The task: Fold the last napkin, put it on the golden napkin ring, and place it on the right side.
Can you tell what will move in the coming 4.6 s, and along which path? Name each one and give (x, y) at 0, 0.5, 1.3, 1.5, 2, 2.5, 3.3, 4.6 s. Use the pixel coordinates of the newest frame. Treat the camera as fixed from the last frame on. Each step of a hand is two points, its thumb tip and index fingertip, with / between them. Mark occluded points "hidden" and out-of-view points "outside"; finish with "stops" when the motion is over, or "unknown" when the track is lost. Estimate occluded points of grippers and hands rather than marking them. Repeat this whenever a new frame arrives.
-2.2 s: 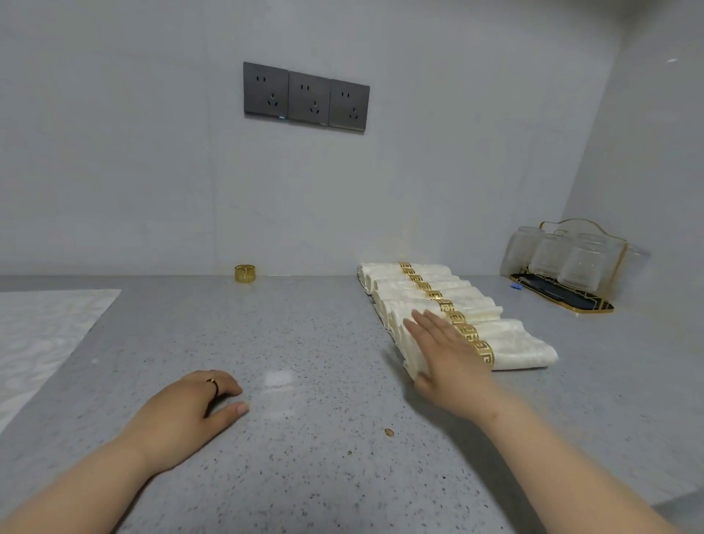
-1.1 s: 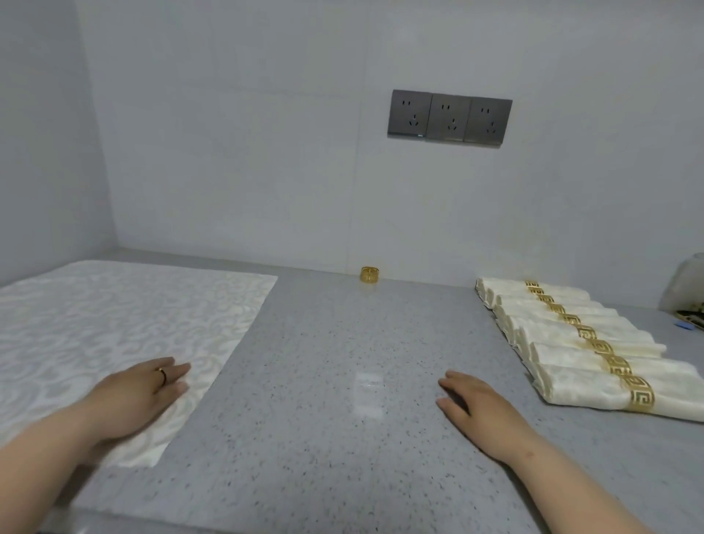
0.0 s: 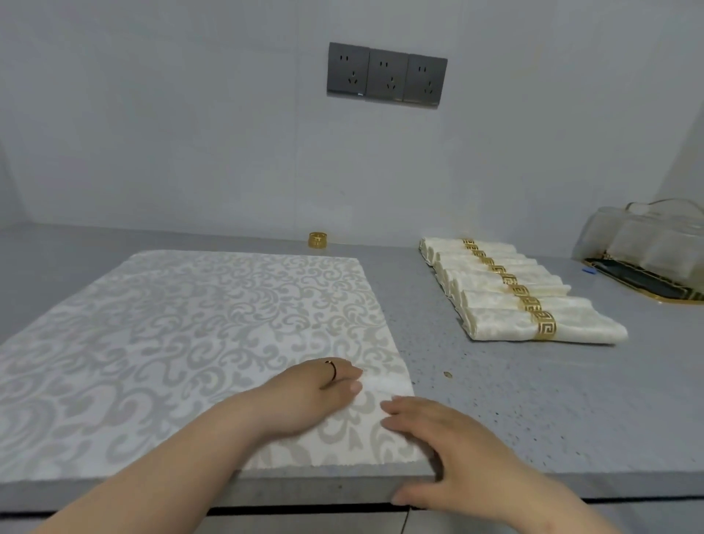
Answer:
cream patterned cloth napkin: (220, 336) (220, 355) (274, 357) (274, 338) (262, 312) (258, 314) (264, 304) (291, 316)
left hand: (363, 379)/(371, 364) (321, 449)/(347, 420) (170, 338)/(156, 339) (175, 306)/(159, 312) (150, 292)/(147, 289) (166, 273)/(162, 278) (173, 265)/(177, 262) (135, 359)/(86, 367)
right hand: (401, 501)/(361, 406) (422, 428)/(413, 463) (463, 308)/(480, 327) (445, 293)/(458, 309) (406, 266)/(406, 276) (397, 266)/(395, 276) (377, 268)/(376, 260) (345, 332)/(329, 297)

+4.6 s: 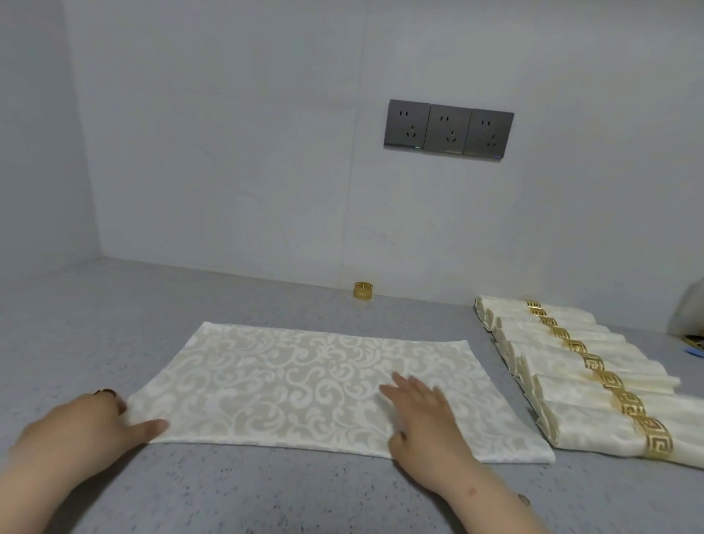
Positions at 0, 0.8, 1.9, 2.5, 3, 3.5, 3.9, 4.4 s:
cream patterned cloth napkin: (330, 388) (356, 395) (409, 394) (379, 406) (401, 410) (390, 404) (379, 405) (385, 410)
left hand: (163, 420)/(114, 427) (210, 312)/(208, 316) (300, 379)/(319, 364) (270, 411)/(268, 409) (337, 408)/(352, 368) (344, 402)/(336, 369) (288, 388)/(290, 365) (340, 425)/(344, 376)
right hand: (391, 419)/(375, 371) (323, 428)/(314, 414) (461, 397)/(473, 367) (434, 384)/(449, 368) (450, 400)/(457, 391) (448, 404)/(443, 401) (441, 403)/(435, 399) (432, 388)/(445, 385)

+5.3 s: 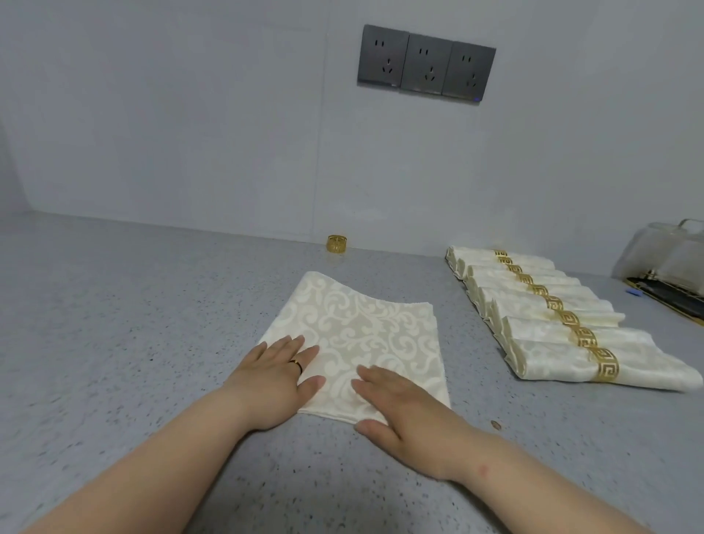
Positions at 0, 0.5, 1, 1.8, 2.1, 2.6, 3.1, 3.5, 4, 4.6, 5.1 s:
cream patterned cloth napkin: (357, 347) (349, 375) (366, 389) (317, 382) (364, 382) (378, 346) (376, 347) (376, 350) (373, 350) (375, 347) (376, 357)
left hand: (323, 371)/(319, 334) (315, 500)/(319, 377) (364, 533)/(360, 484) (236, 447)/(281, 403) (294, 423)/(319, 379) (304, 351)/(311, 349) (288, 343)/(257, 364) (289, 339)/(274, 359) (279, 376)/(294, 377) (282, 372)/(306, 326) (284, 344)/(253, 369)
right hand: (364, 430)/(342, 364) (418, 423)/(381, 399) (428, 484)/(405, 484) (419, 388)/(408, 384) (457, 415)/(461, 417) (463, 366)/(470, 382) (462, 375)/(481, 384) (454, 372)/(475, 387) (454, 392)/(442, 384) (439, 383)/(424, 355) (470, 360)/(480, 382)

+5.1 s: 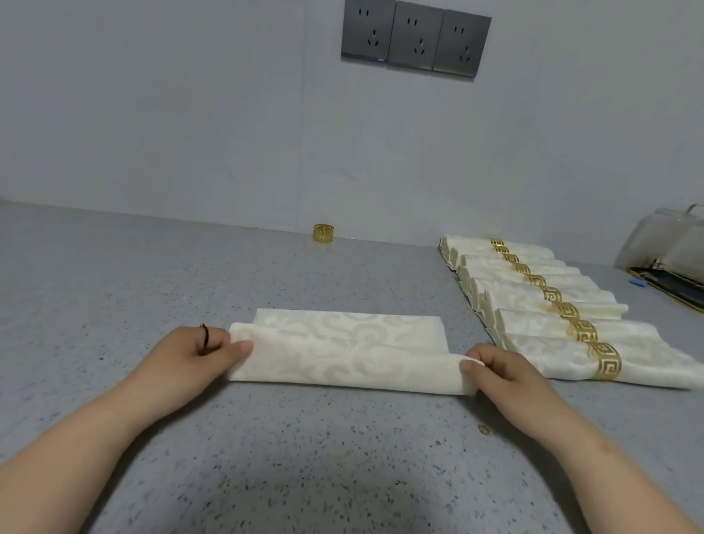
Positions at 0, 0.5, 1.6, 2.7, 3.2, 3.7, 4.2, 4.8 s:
cream patterned cloth napkin: (350, 355) (346, 357) (342, 367) (341, 365) (321, 359) (319, 360) (296, 370) (164, 350)
left hand: (249, 340)/(207, 369) (256, 342)/(226, 352) (261, 327)/(258, 325) (309, 363)/(294, 373) (433, 368)/(419, 352) (434, 374)/(421, 364) (405, 354)/(402, 336) (286, 324)/(293, 308)
right hand: (456, 357)/(467, 381) (435, 356)/(445, 338) (436, 358)/(436, 347) (422, 392)/(416, 397) (423, 367)/(413, 363) (420, 367)/(419, 373) (421, 366)/(425, 359) (385, 307)/(381, 302)

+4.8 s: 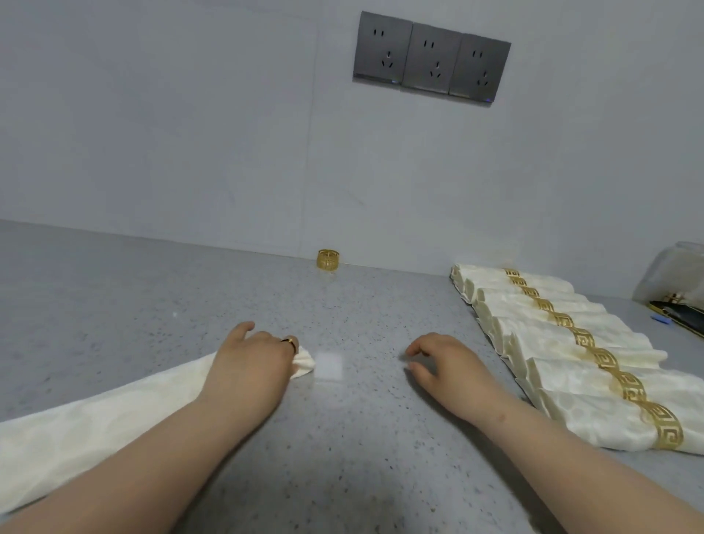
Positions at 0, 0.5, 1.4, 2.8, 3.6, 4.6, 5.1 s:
cream patterned cloth napkin: (143, 410) (160, 389) (169, 396) (240, 427) (249, 430) (275, 400) (290, 407)
golden napkin ring: (328, 259) (320, 258) (384, 375) (401, 410) (381, 425) (339, 404) (352, 403)
left hand: (289, 374)/(298, 353) (292, 335)/(296, 321) (309, 415)/(308, 382) (384, 403)/(388, 403) (416, 438)/(411, 361) (360, 397)/(367, 350) (370, 394)/(376, 352)
right hand: (404, 355)/(398, 347) (332, 268)/(326, 245) (391, 367)/(382, 364) (378, 428)/(396, 362) (384, 407)/(386, 407) (432, 367)/(432, 390) (423, 386)/(440, 406)

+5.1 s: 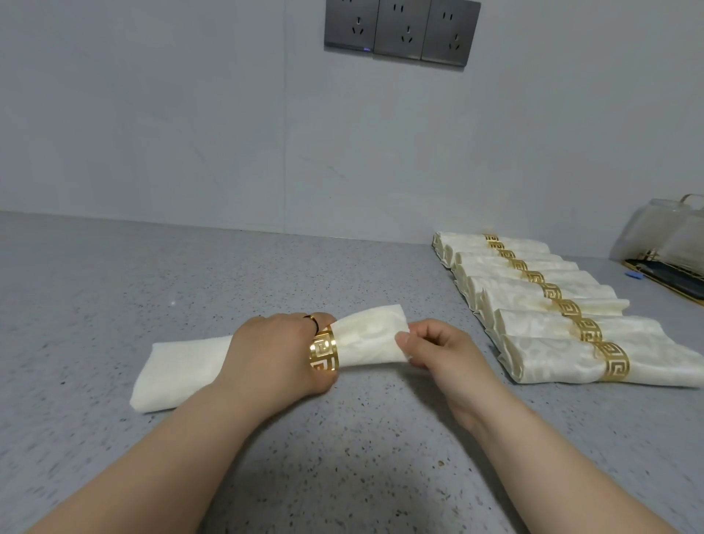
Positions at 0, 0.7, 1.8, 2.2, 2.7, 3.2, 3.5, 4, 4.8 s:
cream patterned cloth napkin: (269, 358) (296, 357) (337, 375) (366, 377) (422, 389) (593, 414) outside outside outside
golden napkin ring: (323, 349) (305, 355) (359, 375) (388, 379) (442, 389) (632, 426) outside outside outside
rolled cream napkin with gold ring: (615, 362) (615, 362) (615, 362) (615, 362) (615, 362) (615, 362) (655, 369) outside (648, 377)
left hand: (344, 344)/(349, 308) (337, 363)/(339, 311) (331, 399)/(325, 348) (337, 389)/(333, 345) (340, 376)/(355, 311) (364, 379)/(370, 381) (542, 381)/(549, 376) (698, 403)/(674, 380) (583, 337)/(587, 331)
right hand: (392, 334)/(405, 349) (405, 329)/(416, 348) (343, 393)/(343, 347) (372, 401)/(368, 357) (421, 397)/(412, 351) (572, 444)/(602, 388) outside outside outside

